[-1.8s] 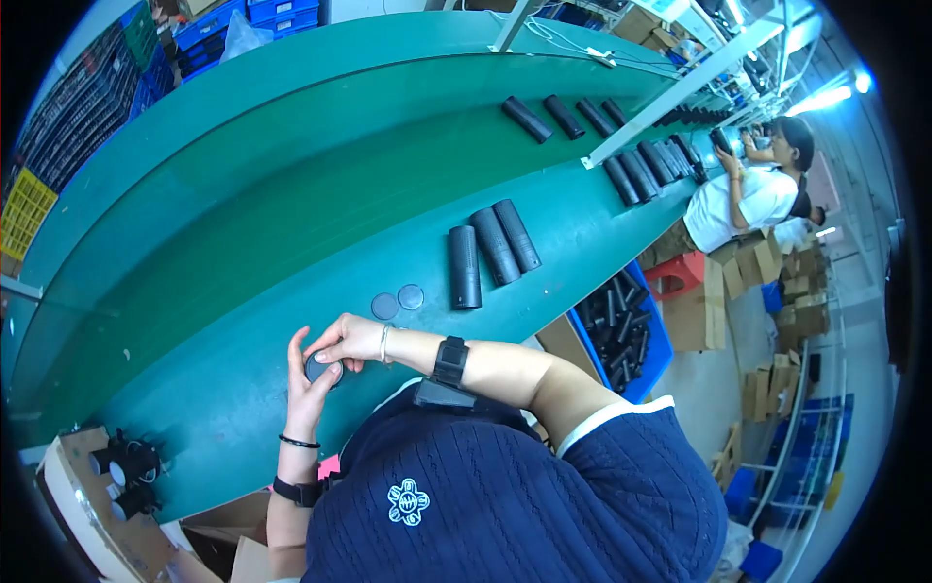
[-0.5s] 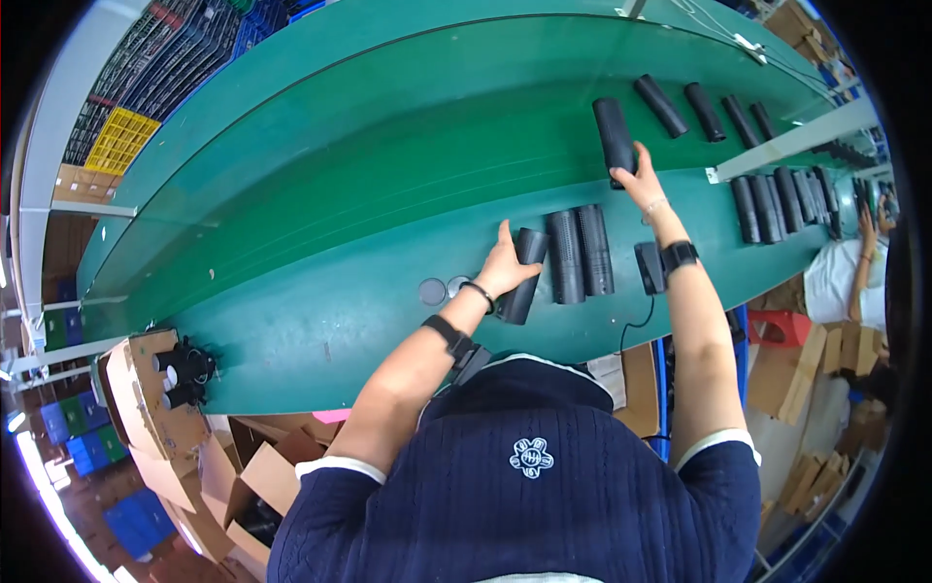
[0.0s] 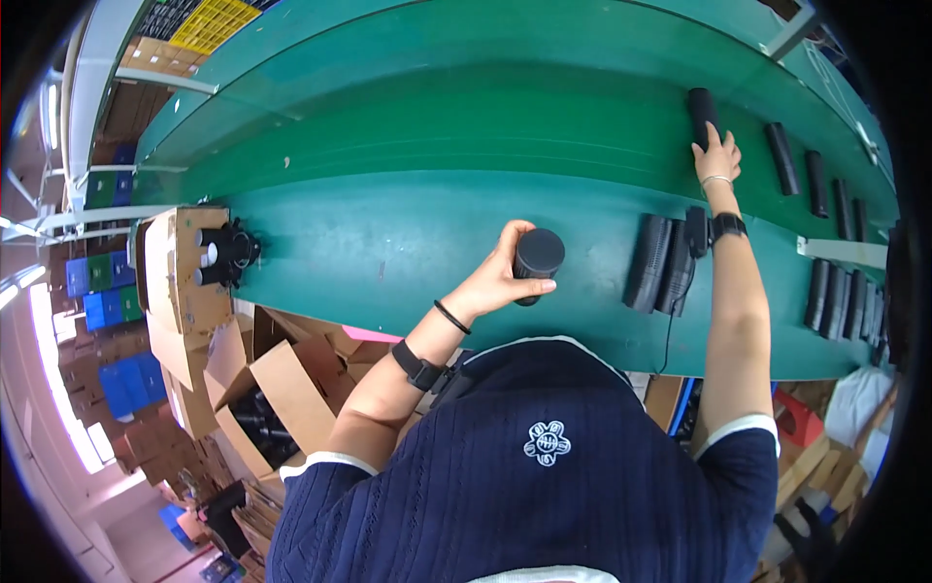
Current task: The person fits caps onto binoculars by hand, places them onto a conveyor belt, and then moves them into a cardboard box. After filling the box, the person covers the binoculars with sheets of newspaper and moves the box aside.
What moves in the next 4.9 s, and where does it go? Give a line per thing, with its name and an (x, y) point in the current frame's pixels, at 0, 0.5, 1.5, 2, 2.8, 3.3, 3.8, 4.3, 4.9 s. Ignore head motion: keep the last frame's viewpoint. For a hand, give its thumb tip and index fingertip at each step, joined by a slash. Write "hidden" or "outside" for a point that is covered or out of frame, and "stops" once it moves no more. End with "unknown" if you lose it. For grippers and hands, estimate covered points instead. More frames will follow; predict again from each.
black plastic tube: (703, 118) (740, 144) stops
black plastic tube: (536, 262) (487, 295) (416, 312) (434, 285) (636, 119) (686, 135) stops
black plastic tube: (647, 262) (647, 262) (647, 262) (647, 262) (647, 262) (653, 245) (546, 266) (454, 282) (434, 285)
left hand: (550, 285)/(543, 235) (504, 313)/(502, 258) (446, 328)/(444, 269) (473, 295)/(456, 240) (488, 249)/(493, 234) (478, 243)/(483, 239) (533, 243)/(539, 229) (472, 298)/(463, 249) (462, 298)/(447, 254)
right hand: (697, 144)/(710, 125) (519, 282)/(503, 257) (470, 314)/(450, 254) (494, 292)/(491, 241) (625, 152)/(654, 126) (611, 229)/(645, 188) (541, 289)/(577, 221) (478, 262)/(466, 249) (467, 267)/(459, 257)

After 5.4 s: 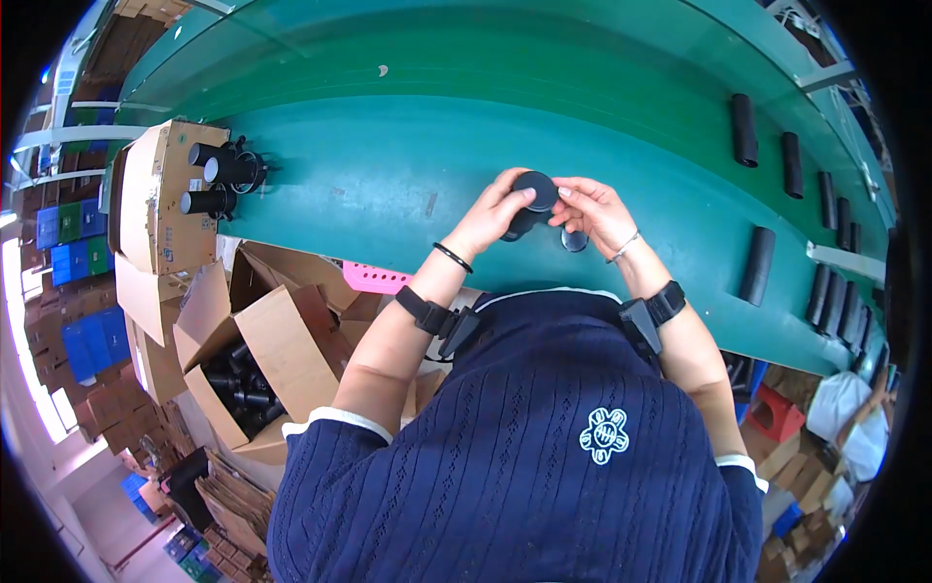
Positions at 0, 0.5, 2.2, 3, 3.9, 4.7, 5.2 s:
black plastic tube: (529, 203) (544, 211) (516, 202) (513, 201) stops
black plastic tube: (757, 265) (744, 246) (642, 200) stops
left hand: (532, 191)/(535, 177) (503, 195)/(497, 162) (533, 226)/(528, 188) (533, 234)/(522, 183) (524, 225)/(523, 193) (535, 236)/(523, 187) (511, 216)/(512, 187)
right hand: (567, 188)/(554, 181) (713, 253)/(734, 248) (540, 212)/(530, 186) (524, 229)/(531, 182) (533, 217)/(521, 193) (539, 204)/(524, 185) (523, 216)/(511, 183)

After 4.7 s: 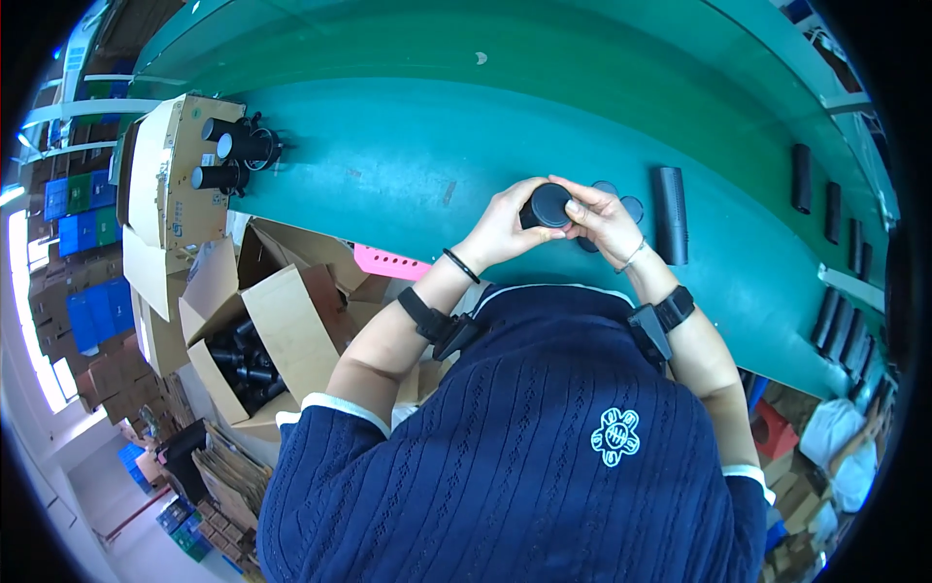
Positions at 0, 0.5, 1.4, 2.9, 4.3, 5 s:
black plastic tube: (546, 207) (544, 205) (631, 195) (776, 148) stops
black plastic tube: (670, 214) (670, 214) (670, 214) (573, 225) (598, 211) (691, 87)
left hand: (561, 235)/(553, 183) (538, 212)/(541, 182) (572, 122)/(616, 139) (586, 220)/(579, 179) (620, 244)/(618, 184) (557, 189)/(551, 165)
right hand: (568, 203)/(553, 181) (550, 214)/(541, 178) (642, 251)/(657, 195) (603, 209)/(592, 174) (591, 234)/(592, 178) (685, 120)/(709, 100)

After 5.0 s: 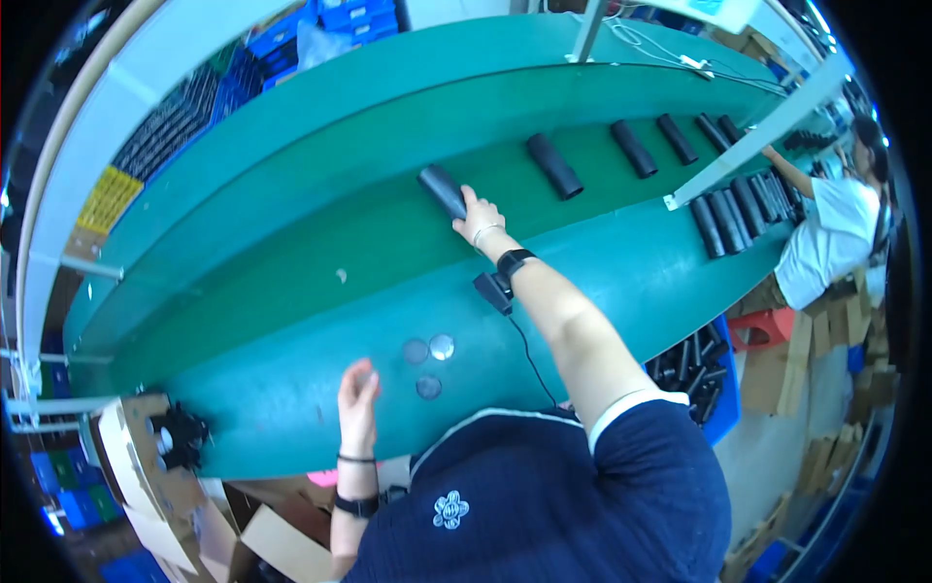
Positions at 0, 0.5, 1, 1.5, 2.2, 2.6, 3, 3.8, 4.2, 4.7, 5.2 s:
black plastic tube: (446, 194) (487, 179) stops
torn newspaper sheet: hidden (575, 417) (575, 417) (575, 417) (579, 401) (625, 455) outside outside stops
left hand: (375, 376)/(365, 359) (380, 380)/(381, 373) (514, 436)/(518, 432) (526, 484)/(528, 480) (520, 463)/(527, 457) (510, 456)/(516, 452) (510, 448)/(509, 445) (503, 502)/(503, 499) (505, 488)/(504, 484) (541, 462)/(541, 460) (565, 395)/(563, 396)
right hand: (458, 226)/(467, 189) (567, 308)/(576, 292) (550, 514)/(546, 515) (556, 489)/(553, 488) (578, 447)/(582, 451) (600, 465)/(608, 461) outside (450, 552)/(449, 546) (458, 552)/(457, 560) (526, 545)/(531, 544) (575, 460)/(572, 462)

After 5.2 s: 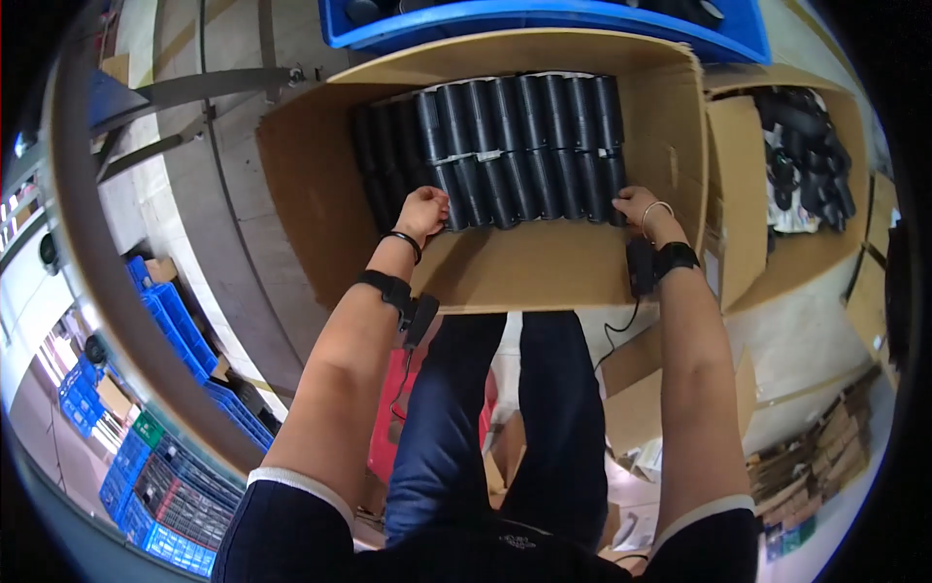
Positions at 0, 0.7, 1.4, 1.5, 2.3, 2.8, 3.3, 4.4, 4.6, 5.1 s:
bunch of black plastic tubes: (546, 187) (531, 187) (532, 191) (531, 193) (531, 198) (544, 298) outside (186, 494) (186, 482) (187, 476)
left hand: (444, 198)/(448, 199) (485, 175)/(453, 179) (511, 182)/(497, 168) (509, 181)/(494, 168) (510, 187)/(518, 176) (502, 322)/(506, 236) outside/(325, 571) (205, 492)/(210, 465) (209, 494)/(217, 467) (216, 482)/(221, 464)
right hand: (606, 205)/(612, 202) (592, 191)/(611, 159) (559, 183)/(562, 167) (558, 183)/(560, 169) (569, 184)/(553, 180) (622, 289)/(579, 246) outside (156, 460)/(165, 408) (151, 424)/(137, 351) (133, 390)/(113, 346)

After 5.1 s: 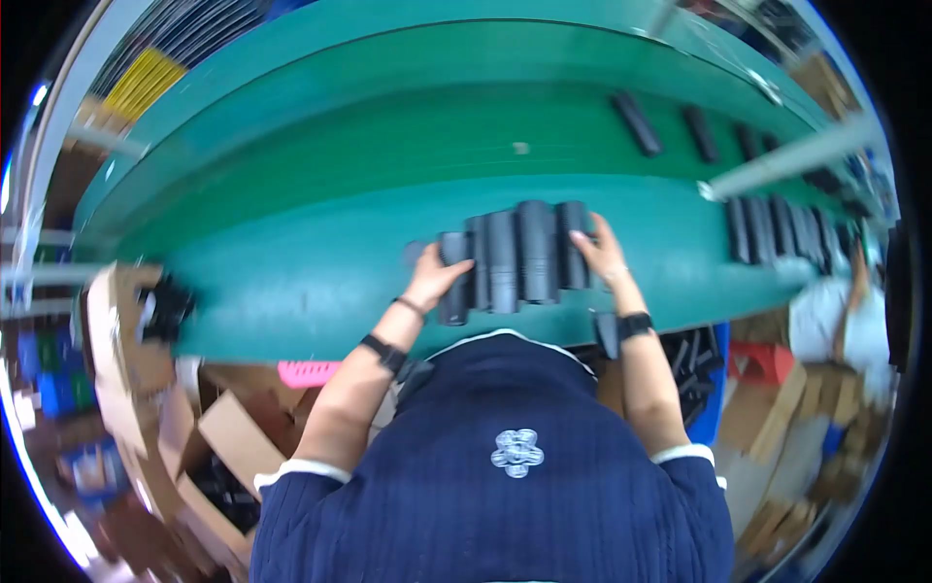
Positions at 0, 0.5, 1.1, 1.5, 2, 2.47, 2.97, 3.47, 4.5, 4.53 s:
bunch of black plastic tubes: (513, 258) (480, 265) stops
black cylinder with ring base: (160, 331) (160, 331) (157, 329) (162, 323) (263, 173) (363, 123) (399, 106) stops
black cylinder with ring base: (172, 304) (172, 304) (172, 304) (170, 300) (366, 117) (524, 109) (552, 99) stops
black cylinder with ring base: (155, 290) (155, 290) (155, 290) (155, 290) (155, 290) (155, 290) (155, 290) (171, 284) (274, 155) (274, 155)
left hand: (477, 261)/(460, 241) (394, 262)/(370, 243) (155, 322)/(138, 332) (163, 329)/(146, 325) (250, 180)/(234, 154) (360, 116)/(347, 84) (148, 270)/(123, 280) (163, 272)/(151, 269) (259, 318)/(259, 313) (277, 346)/(277, 342)
right hand: (579, 237)/(598, 216) (584, 204)/(597, 181) (190, 312)/(179, 299) (176, 311)/(157, 303) (360, 122)/(359, 89) (518, 101)/(536, 72) (387, 273)/(376, 255) (352, 326)/(344, 309) (354, 343)/(343, 328) (359, 352)/(346, 338)

